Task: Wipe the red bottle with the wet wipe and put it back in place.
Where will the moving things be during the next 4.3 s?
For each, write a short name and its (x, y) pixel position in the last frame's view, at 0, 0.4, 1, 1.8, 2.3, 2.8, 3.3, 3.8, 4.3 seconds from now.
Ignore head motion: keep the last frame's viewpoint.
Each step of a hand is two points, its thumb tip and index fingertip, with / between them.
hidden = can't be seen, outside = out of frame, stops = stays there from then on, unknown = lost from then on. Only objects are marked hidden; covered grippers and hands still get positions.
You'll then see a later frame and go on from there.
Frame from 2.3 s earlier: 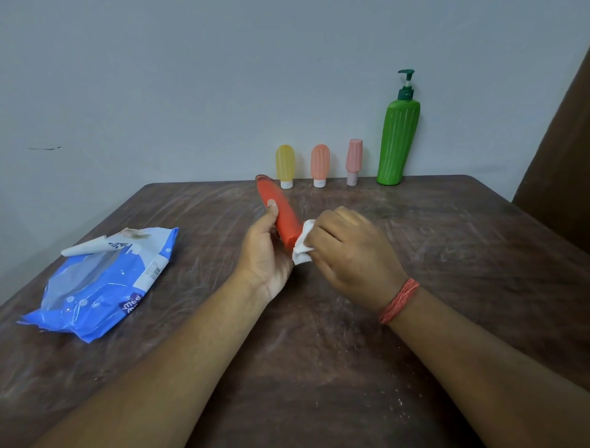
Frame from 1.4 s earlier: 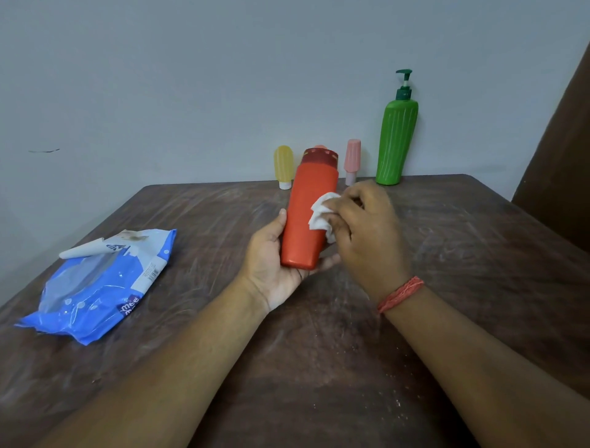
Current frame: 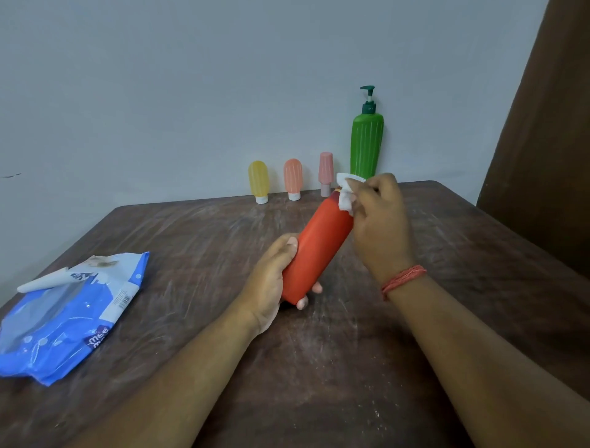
red bottle: (321, 246) (322, 252) (321, 255) (304, 241) (282, 224) (273, 220) (257, 207) (251, 223) (255, 231)
white wet wipe: (348, 190) (344, 200) (349, 206) (331, 229) (296, 254) (286, 278) (271, 245) (258, 250) (266, 247)
left hand: (297, 240)/(316, 243) (301, 243)/(318, 248) (297, 243)/(315, 248) (284, 236)/(300, 238) (256, 232)/(280, 228) (236, 225)/(261, 227) (247, 209)/(281, 224) (228, 222)/(270, 231) (236, 231)/(270, 235)
right hand: (357, 196)/(350, 185) (349, 198)/(338, 192) (348, 202)/(357, 207) (328, 216)/(319, 217) (287, 242)/(287, 239) (271, 268)/(274, 266) (270, 258)/(266, 237) (281, 268)/(259, 248) (281, 262)/(267, 242)

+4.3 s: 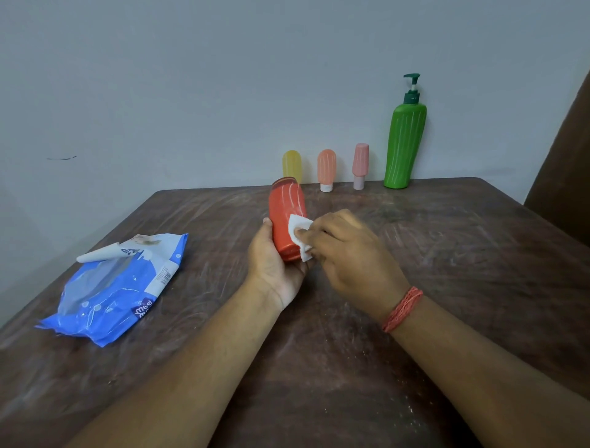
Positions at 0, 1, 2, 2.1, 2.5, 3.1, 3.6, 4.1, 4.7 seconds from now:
red bottle: (289, 219) (303, 209) (325, 215) (328, 217) (339, 229) (335, 224) (325, 218) stops
white wet wipe: (301, 235) (302, 236) (347, 187) (350, 188) (345, 189) (344, 193) (352, 193) (350, 191) (346, 218)
left hand: (270, 217)/(303, 224) (282, 207)/(318, 217) (302, 212)/(324, 222) (306, 214)/(325, 221) (321, 217)/(338, 227) (313, 215)/(332, 222) (302, 214)/(326, 228) (302, 213)/(329, 229) (300, 214)/(336, 232)
right hand: (314, 251)/(303, 229) (326, 249)/(306, 229) (363, 216)/(350, 177) (365, 216)/(353, 178) (364, 222)/(345, 184) (369, 220)/(348, 186) (360, 217)/(349, 187) (358, 206)/(351, 188) (343, 218)/(349, 206)

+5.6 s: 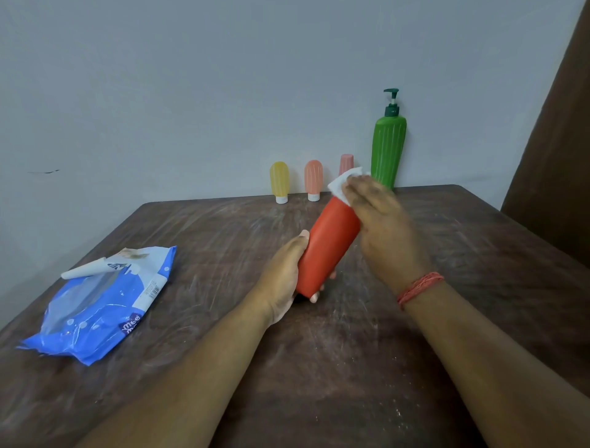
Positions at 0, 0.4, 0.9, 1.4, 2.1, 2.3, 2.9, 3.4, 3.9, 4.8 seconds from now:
red bottle: (331, 236) (337, 246) (334, 241) (317, 227) (302, 223) (292, 219) (285, 220) (304, 221) (323, 219) (327, 245)
white wet wipe: (344, 185) (359, 189) (373, 195) (342, 209) (320, 240) (308, 258) (298, 262) (283, 253) (292, 268) (327, 216)
left hand: (307, 230)/(325, 243) (315, 235)/(331, 251) (307, 232)/(326, 246) (294, 226)/(322, 242) (280, 225)/(308, 231) (268, 226)/(301, 230) (266, 228)/(300, 233) (256, 222)/(312, 233) (260, 218)/(324, 235) (291, 223)/(341, 246)
right hand: (368, 215)/(349, 184) (374, 201)/(356, 182) (371, 200)/(371, 192) (342, 219)/(339, 198) (318, 238)/(321, 233) (303, 251)/(310, 247) (296, 267)/(294, 256) (306, 268)/(284, 255) (306, 269)/(287, 272) (346, 227)/(331, 211)

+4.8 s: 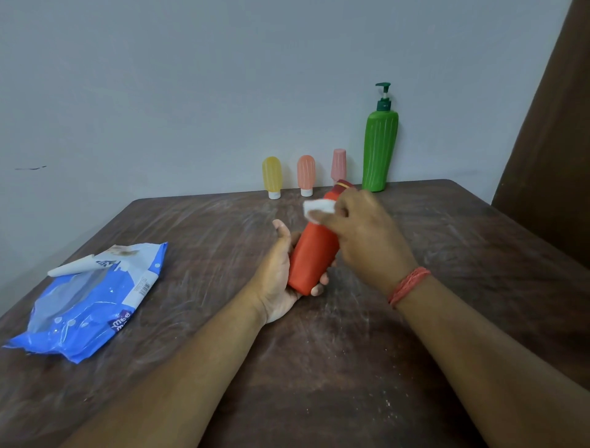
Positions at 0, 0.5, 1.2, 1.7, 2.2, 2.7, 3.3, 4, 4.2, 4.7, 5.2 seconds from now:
red bottle: (319, 239) (312, 221) (294, 221) (300, 226) (295, 227) (287, 219) (271, 208) (292, 222) (291, 226) (288, 226) (277, 214)
white wet wipe: (318, 210) (287, 250) (276, 257) (305, 226) (302, 231) (312, 212) (301, 250) (318, 235) (322, 236) (328, 234) (337, 227)
left hand: (283, 217)/(333, 240) (265, 216)/(326, 236) (248, 214)/(304, 230) (259, 215)/(317, 227) (260, 213)/(314, 226) (258, 215)/(296, 218) (245, 209)/(272, 210) (268, 225)/(292, 220) (260, 228)/(280, 224) (303, 266)/(287, 227) (286, 250)/(267, 218)
right hand: (337, 221)/(322, 205) (312, 273)/(283, 248) (303, 268)/(272, 261) (323, 229)/(302, 219) (320, 241)/(299, 224) (311, 233)/(306, 203) (300, 237)/(292, 234) (313, 238)/(304, 213) (319, 234)/(313, 219) (329, 230)/(319, 219) (337, 226)/(326, 216)

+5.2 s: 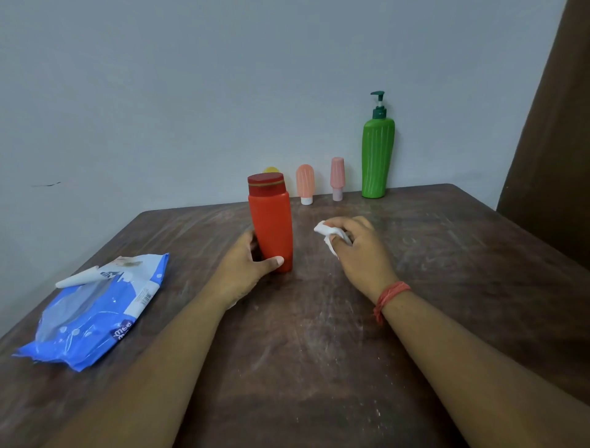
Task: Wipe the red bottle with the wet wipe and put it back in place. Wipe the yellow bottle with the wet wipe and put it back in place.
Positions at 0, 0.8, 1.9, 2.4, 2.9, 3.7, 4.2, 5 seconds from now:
red bottle: (272, 223) (239, 186) (234, 179) stops
small yellow bottle: (271, 170) (271, 170) (271, 170) (271, 170) (271, 170) (271, 170) (284, 199) (277, 256)
white wet wipe: (331, 235) (320, 218) (314, 209) (313, 211) (315, 209) (316, 208) (312, 207) (302, 245)
left hand: (283, 258)/(264, 227) (248, 212)/(235, 200) (239, 203)/(228, 191) (240, 203)/(228, 190) (223, 203)/(218, 196) (270, 179)/(266, 164) (277, 192)/(274, 187) (266, 238)/(273, 234)
right hand: (331, 233)/(320, 224) (327, 220)/(316, 210) (319, 205)/(309, 196) (318, 206)/(308, 197) (319, 206)/(306, 196) (322, 205)/(314, 196) (318, 206)/(308, 199) (310, 233)/(302, 225)

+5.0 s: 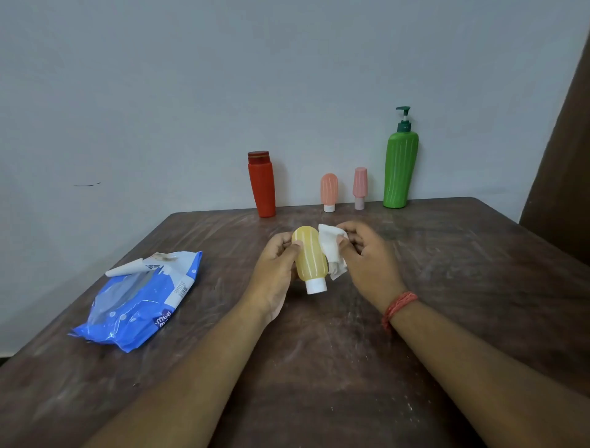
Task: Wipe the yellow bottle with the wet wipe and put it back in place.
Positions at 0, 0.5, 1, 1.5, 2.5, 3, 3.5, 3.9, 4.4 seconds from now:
small yellow bottle: (310, 258) (309, 259) (310, 256) (318, 245) (321, 239) (331, 242) (330, 237) (333, 247) (330, 251)
white wet wipe: (332, 248) (343, 247) (322, 247) (329, 248) (333, 246) (346, 234) (320, 244) (335, 233) (328, 238)
left hand: (298, 241)/(304, 237) (302, 236)/(307, 235) (303, 237)/(313, 241) (322, 258)/(321, 247) (312, 244)/(317, 255) (320, 243)/(327, 249) (316, 239)/(332, 242) (326, 256)/(333, 244) (327, 261)/(323, 254)
right hand: (340, 238)/(333, 230) (347, 240)/(344, 235) (330, 250)/(316, 234) (332, 249)/(328, 241) (335, 243)/(332, 239) (347, 233)/(343, 225) (325, 257)/(318, 247) (346, 242)/(339, 233) (334, 254)/(327, 247)

